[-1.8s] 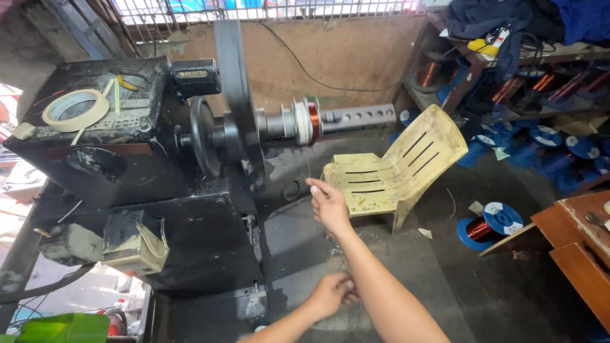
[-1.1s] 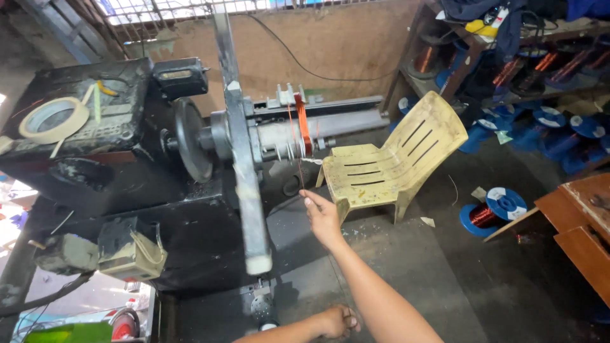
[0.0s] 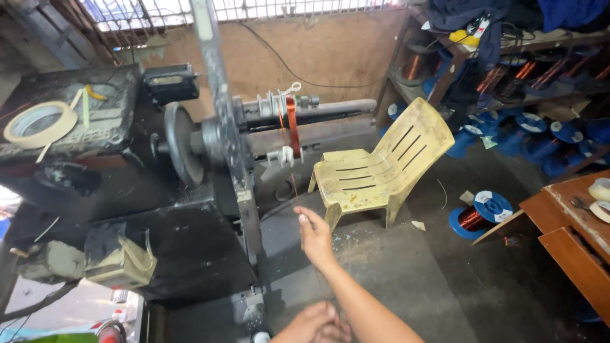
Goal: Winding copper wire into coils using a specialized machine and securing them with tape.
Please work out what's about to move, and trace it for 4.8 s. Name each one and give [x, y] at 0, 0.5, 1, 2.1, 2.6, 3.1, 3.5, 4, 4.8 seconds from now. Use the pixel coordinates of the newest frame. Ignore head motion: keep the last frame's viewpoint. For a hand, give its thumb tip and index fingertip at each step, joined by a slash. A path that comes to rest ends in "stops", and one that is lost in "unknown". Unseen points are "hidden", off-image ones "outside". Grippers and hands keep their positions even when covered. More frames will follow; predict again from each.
copper wire strand: [297, 206] [298, 188] [299, 190] [298, 189] stops
left hand: [334, 308]/[336, 316] [317, 252]/[319, 264] [313, 254]/[313, 265] [312, 255]/[315, 265] [312, 248]/[311, 259] stops
right hand: [301, 216]/[294, 209] [302, 195]/[294, 188] [303, 199]/[296, 192] [301, 199]/[294, 192] [300, 194]/[293, 185] [300, 197]/[293, 190] stops

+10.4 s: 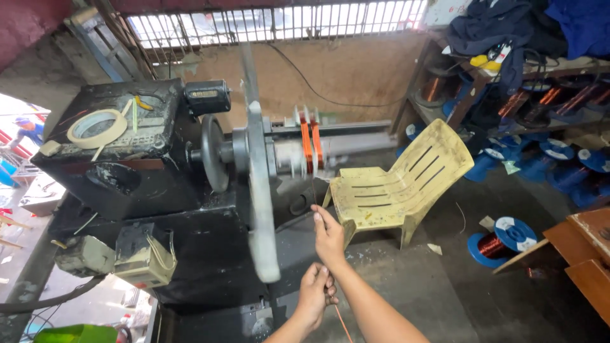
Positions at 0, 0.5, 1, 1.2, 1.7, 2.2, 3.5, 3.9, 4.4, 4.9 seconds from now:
left hand: [327, 267]/[327, 277] [328, 269]/[328, 277] [328, 268]/[328, 277] [328, 269]/[327, 277] [326, 269]/[326, 277] [326, 268]/[325, 276] [322, 262]/[325, 270] [322, 261]/[325, 269] [321, 259]/[323, 265] [268, 188]/[249, 165]

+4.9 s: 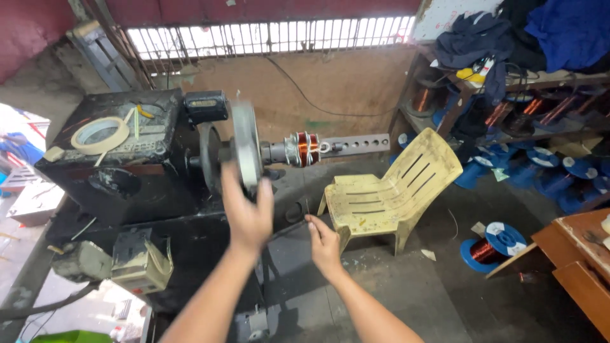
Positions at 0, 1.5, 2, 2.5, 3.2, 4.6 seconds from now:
copper wire strand: [308, 214] [298, 176] [302, 239] [305, 293] [300, 255] [301, 245]
left hand: [265, 190]/[248, 168] [294, 135]/[298, 137] [291, 252]/[296, 256] [301, 326]/[302, 325] outside outside

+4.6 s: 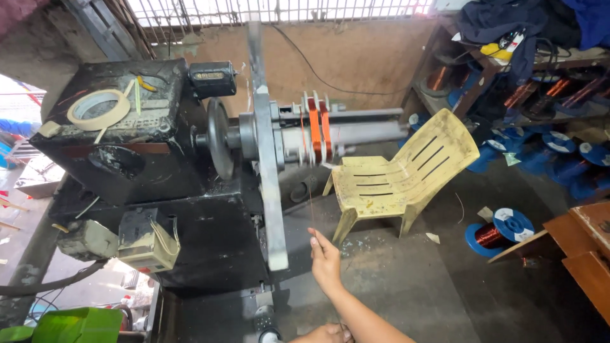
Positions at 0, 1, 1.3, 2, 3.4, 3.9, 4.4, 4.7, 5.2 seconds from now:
copper wire strand: [313, 227] [313, 241] [314, 244] [312, 229] [311, 213] stops
left hand: [347, 332]/[347, 331] [329, 310]/[334, 316] [330, 321]/[335, 326] [329, 306]/[331, 309] [329, 289]/[333, 298] [325, 286]/[331, 295] stops
right hand: [314, 239]/[309, 230] [315, 253]/[311, 243] [316, 259]/[312, 248] [314, 243]/[309, 234] [313, 222]/[306, 218] stops

